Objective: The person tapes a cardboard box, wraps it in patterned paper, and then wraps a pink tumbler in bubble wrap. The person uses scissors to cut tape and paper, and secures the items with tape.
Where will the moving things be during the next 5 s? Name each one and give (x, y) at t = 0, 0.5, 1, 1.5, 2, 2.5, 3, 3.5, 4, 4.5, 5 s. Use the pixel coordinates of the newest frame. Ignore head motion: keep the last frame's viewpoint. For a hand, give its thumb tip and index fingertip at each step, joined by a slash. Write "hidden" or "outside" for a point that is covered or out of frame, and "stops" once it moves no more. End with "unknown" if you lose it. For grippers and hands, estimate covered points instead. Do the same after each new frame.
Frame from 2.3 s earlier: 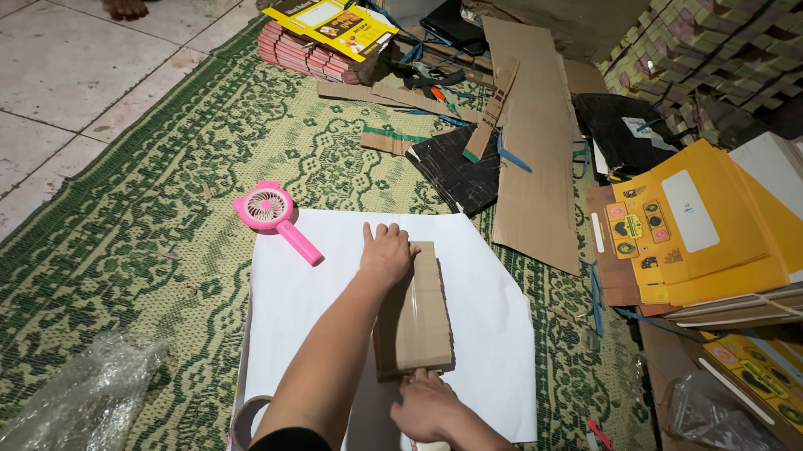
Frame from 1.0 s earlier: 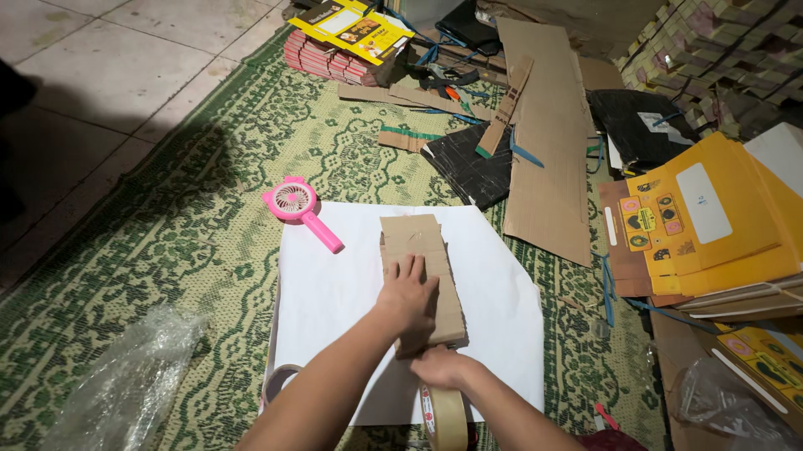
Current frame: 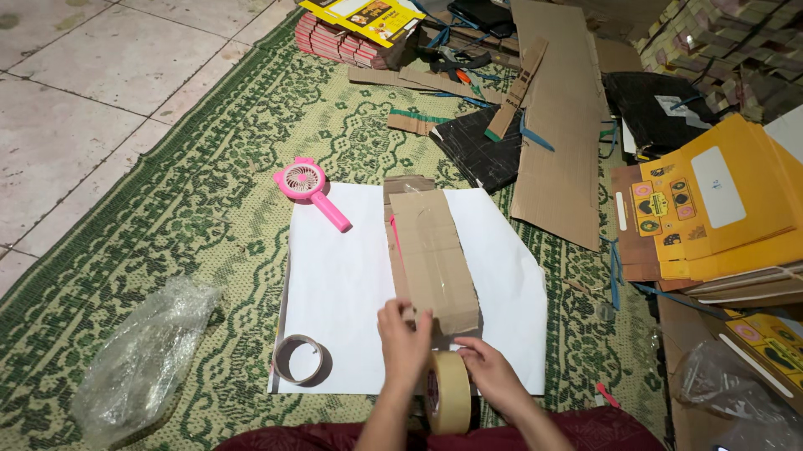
brown cardboard wrapper: (433, 261) (428, 254) (432, 255) (445, 261) (447, 266) (447, 267) (452, 263) (433, 241) (428, 246) (434, 240) (432, 257)
black and red scissors: hidden hidden hidden (514, 374) (470, 356) (478, 361) stops
left hand: (430, 317)/(409, 304) (428, 331)/(429, 335) (437, 346)/(432, 329) (430, 352)/(429, 325) (424, 342)/(432, 328) (431, 334)/(429, 324) (434, 342)/(431, 327) (440, 332)/(410, 326) (426, 328)/(390, 314) (411, 315)/(416, 325) (408, 313)/(416, 320)
right hand: (466, 355)/(455, 343) (464, 386)/(463, 376) (428, 409)/(411, 385) (544, 392)/(528, 377) (495, 362)/(477, 354) (508, 373)/(492, 359) (472, 311)/(471, 309) (464, 288)/(461, 284) (458, 288)/(456, 286) (461, 291)/(460, 291) (466, 304)/(463, 303)

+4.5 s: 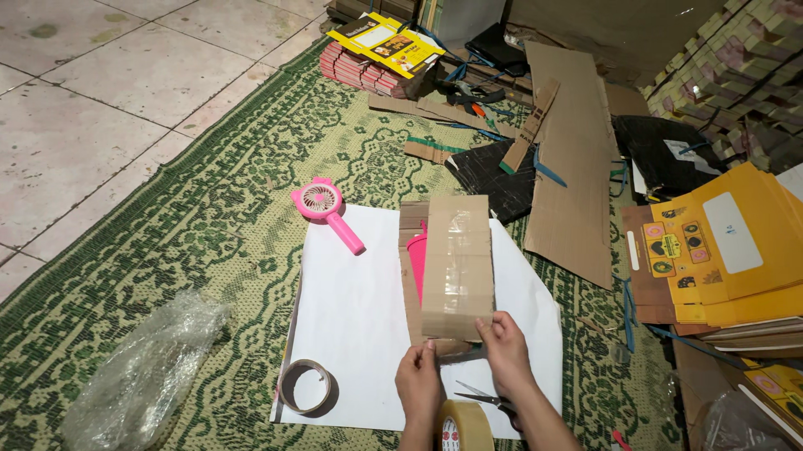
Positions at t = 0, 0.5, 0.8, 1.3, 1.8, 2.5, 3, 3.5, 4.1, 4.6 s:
brown cardboard wrapper: (454, 268) (450, 285) (454, 290) (452, 284) (446, 288) (450, 287) (453, 299) (456, 296) (451, 295) (449, 294)
left hand: (429, 344)/(433, 354) (425, 341)/(432, 349) (421, 335)/(435, 349) (433, 271)/(411, 265) (426, 213)/(399, 193) (406, 196)/(413, 218) (431, 220)/(425, 215) (454, 243)/(431, 229) (447, 248)/(431, 233) (446, 246)/(430, 233)
right hand: (480, 321)/(479, 320) (485, 335)/(481, 333) (483, 340)/(478, 342) (481, 332)/(477, 335) (478, 333)/(479, 330) (481, 334)/(483, 331) (481, 340)/(478, 343) (469, 362)/(481, 339) (452, 353)/(474, 340) (448, 353)/(481, 329)

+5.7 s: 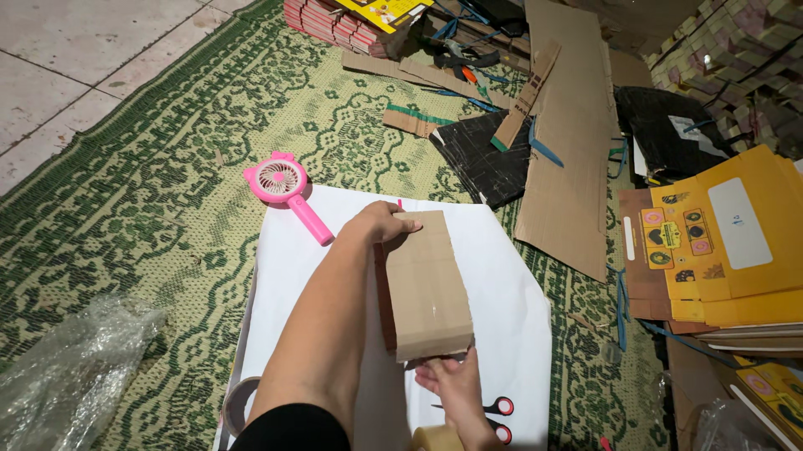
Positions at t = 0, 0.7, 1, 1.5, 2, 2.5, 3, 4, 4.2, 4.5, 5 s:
brown cardboard wrapper: (428, 287) (419, 293) (418, 290) (415, 303) (415, 308) (416, 339) stops
roll of clear packing tape: (437, 440) (437, 440) (437, 440) (437, 440) (437, 440) outside outside outside outside outside outside
left hand: (420, 228)/(398, 215) (420, 235)/(403, 217) (422, 240)/(406, 220) (437, 255)/(402, 227) (436, 244)/(408, 196) (426, 400)/(411, 380) outside/(413, 394) outside/(419, 410) outside/(416, 409) outside/(412, 415) outside/(419, 423)
right hand: (429, 356)/(448, 338) (428, 354)/(442, 334) (418, 359)/(424, 357) (409, 368)/(417, 358) (438, 370)/(450, 359) outside/(437, 443) outside (478, 416)/(466, 418) (481, 423)/(487, 422) outside/(445, 444) outside

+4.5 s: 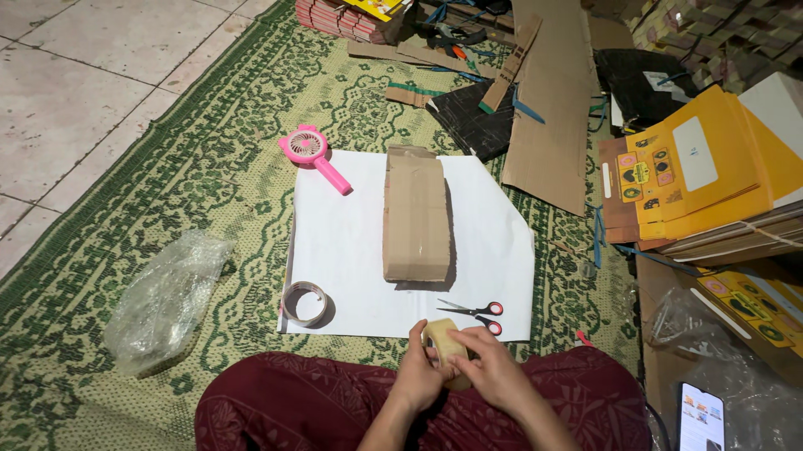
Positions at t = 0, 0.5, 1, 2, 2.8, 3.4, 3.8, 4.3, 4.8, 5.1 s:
roll of clear packing tape: (447, 348) (451, 352) (451, 355) (452, 334) (453, 333) (456, 338) (451, 324) (453, 341) (440, 357) (440, 357)
left hand: (454, 370)/(424, 321) (458, 380)/(430, 325) (461, 383)/(430, 326) (464, 371)/(431, 315) (465, 372)/(433, 313) (465, 373)/(437, 310) (460, 359)/(456, 316) (447, 331)/(448, 324) (450, 305)/(446, 303) (450, 306)/(447, 303)
right hand: (455, 360)/(450, 332) (457, 368)/(464, 348) (458, 370)/(466, 357) (461, 360)/(463, 334) (469, 358)/(468, 329) (471, 340)/(472, 333) (474, 343)/(478, 335) (449, 371)/(449, 335) (490, 326)/(479, 309) (497, 332)/(491, 321)

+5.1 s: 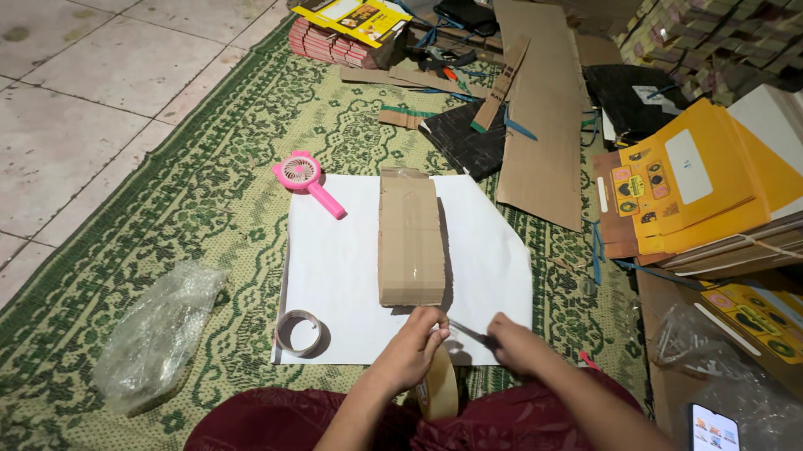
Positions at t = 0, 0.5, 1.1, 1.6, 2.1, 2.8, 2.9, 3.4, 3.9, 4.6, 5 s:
roll of clear packing tape: (438, 385) (438, 385) (438, 385) (438, 385) (431, 371) (581, 320) (581, 320) (581, 320) hidden hidden hidden
black and red scissors: (481, 337) (491, 357) (515, 321) (489, 329) (489, 329) (489, 329) (489, 329) hidden hidden hidden hidden
small strip of clear tape: hidden (446, 341) (444, 325) (439, 319) (420, 320) (417, 272) (419, 267) (418, 212) (417, 201) (414, 192) (413, 192)
left hand: (447, 329)/(444, 326) (450, 334)/(449, 336) (440, 323)/(441, 323) (436, 322)/(437, 320) (422, 316)/(421, 314) (414, 281)/(411, 277) (422, 282)/(420, 278) (402, 215)/(391, 197) (385, 170)/(398, 168) (402, 182)/(401, 183) (389, 182)/(391, 179)
right hand: (498, 351)/(492, 340) (506, 378)/(476, 356) (520, 341)/(524, 338) (475, 354)/(473, 337) (443, 358)/(447, 356) (483, 281)/(481, 265) (448, 270)/(440, 254) (432, 209)/(429, 212) (422, 201)/(422, 203) (412, 202)/(415, 203) (411, 197)/(412, 201)

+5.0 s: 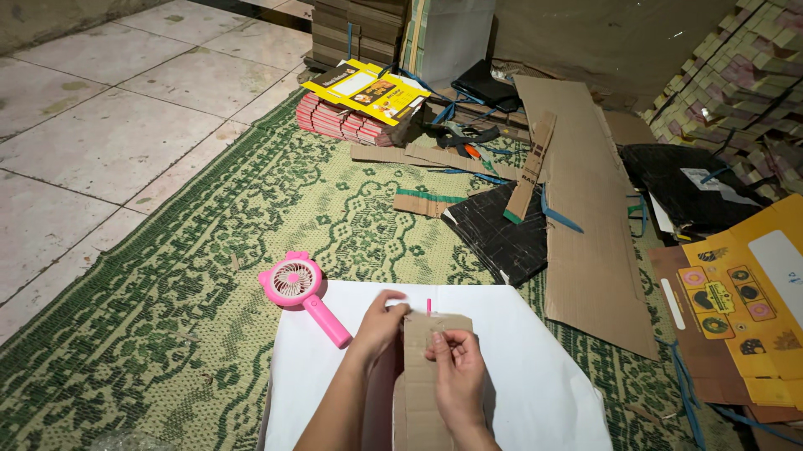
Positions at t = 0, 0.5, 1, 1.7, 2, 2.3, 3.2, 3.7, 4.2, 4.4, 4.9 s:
brown cardboard wrapper: (427, 382) (425, 387) (430, 392) (432, 388) (434, 387) (437, 387) (435, 390) (433, 404) (437, 424) (435, 419) (437, 417)
small strip of clear tape: (438, 328) (443, 328) (429, 319) (417, 304) (418, 308) (419, 311) (426, 313) hidden hidden hidden hidden
left hand: (405, 304)/(407, 297) (417, 314)/(416, 310) (415, 317)/(411, 323) (415, 293)/(410, 306) (411, 298)/(405, 305) (413, 310)/(406, 312) (415, 320)/(412, 316) (427, 318)/(409, 327) (432, 317)/(413, 323) (432, 318)/(418, 314) (443, 342)/(416, 328)
right hand: (437, 337)/(437, 339) (453, 328)/(449, 330) (434, 298)/(436, 302) (417, 304)/(422, 298) (418, 309)/(429, 293) (420, 310)/(428, 299) (434, 303)/(442, 295) (434, 303)/(441, 292) (432, 368)/(433, 338) outside/(410, 433) outside/(412, 446)

